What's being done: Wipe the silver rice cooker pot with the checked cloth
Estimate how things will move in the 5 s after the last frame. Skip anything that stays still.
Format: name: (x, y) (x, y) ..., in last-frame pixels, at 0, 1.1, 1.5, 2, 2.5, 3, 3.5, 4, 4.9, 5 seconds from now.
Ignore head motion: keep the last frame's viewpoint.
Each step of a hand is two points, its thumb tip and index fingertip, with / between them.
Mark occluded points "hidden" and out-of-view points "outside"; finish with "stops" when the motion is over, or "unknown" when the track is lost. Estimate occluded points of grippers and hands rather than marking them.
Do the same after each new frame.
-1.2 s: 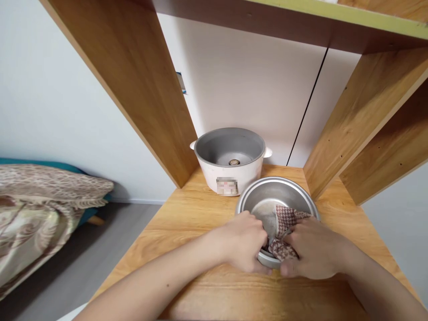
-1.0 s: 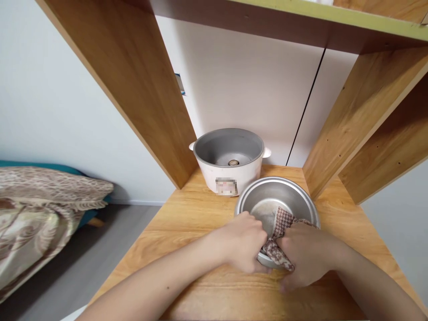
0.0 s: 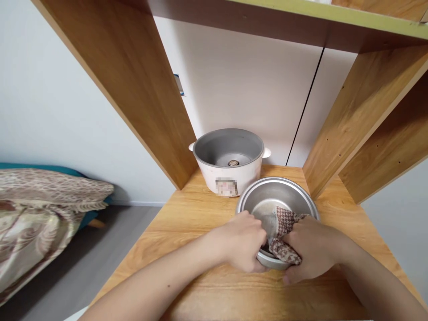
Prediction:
left hand: (266, 266)/(253, 253) (257, 265)/(250, 254) (255, 265)/(251, 253) (264, 269)/(257, 261) (268, 268)/(258, 259) (266, 269)/(257, 258) (267, 268)/(257, 258) (266, 270)/(256, 259) (260, 271)/(254, 257) (260, 270)/(253, 256)
right hand: (285, 286)/(296, 260) (283, 276)/(288, 268) (295, 272)/(294, 263) (285, 276)/(291, 272) (283, 285)/(291, 271) (298, 280)/(299, 267) (301, 279)/(300, 265) (289, 284)/(293, 273) (294, 284)/(294, 275) (294, 285)/(293, 275)

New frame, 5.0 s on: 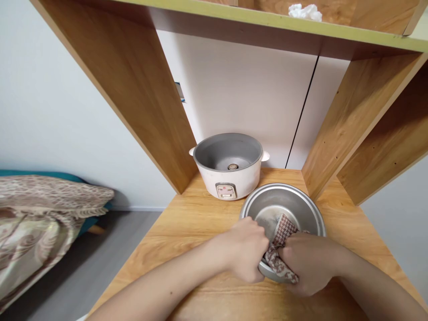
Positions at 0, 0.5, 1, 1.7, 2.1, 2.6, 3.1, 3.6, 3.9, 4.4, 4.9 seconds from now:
right hand: (294, 288)/(293, 278) (299, 299)/(302, 274) (292, 285)/(293, 268) (289, 299)/(296, 272) (289, 302)/(299, 272) (301, 306)/(306, 268) (291, 294)/(298, 273) (293, 294)/(300, 270) (288, 305)/(299, 272) (287, 306)/(302, 272) (279, 308)/(294, 274)

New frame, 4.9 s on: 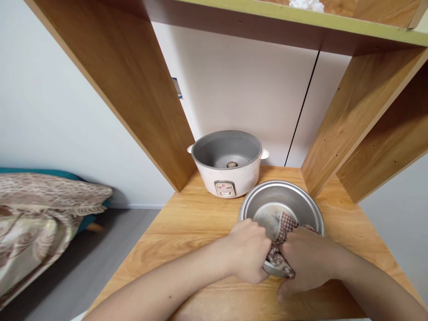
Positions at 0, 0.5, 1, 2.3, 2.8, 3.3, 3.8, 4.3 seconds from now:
right hand: (279, 304)/(294, 271) (275, 303)/(291, 270) (270, 301)/(294, 269) (269, 300)/(295, 270) (271, 297)/(293, 270) (271, 295)/(292, 268) (271, 295)/(292, 270) (268, 298)/(294, 269)

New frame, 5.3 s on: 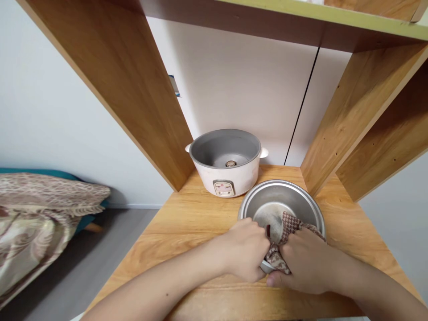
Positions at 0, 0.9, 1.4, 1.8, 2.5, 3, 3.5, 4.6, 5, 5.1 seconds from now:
left hand: (265, 272)/(254, 261) (264, 270)/(255, 261) (266, 272)/(254, 260) (262, 271)/(253, 261) (258, 270)/(251, 259) (254, 270)/(253, 258) (262, 277)/(253, 261) (265, 273)/(253, 259) stops
right hand: (265, 284)/(289, 267) (264, 284)/(292, 267) (266, 286)/(289, 265) (262, 285)/(287, 263) (264, 280)/(283, 264) (270, 290)/(294, 271) (267, 278)/(286, 267) (264, 283)/(282, 265) stops

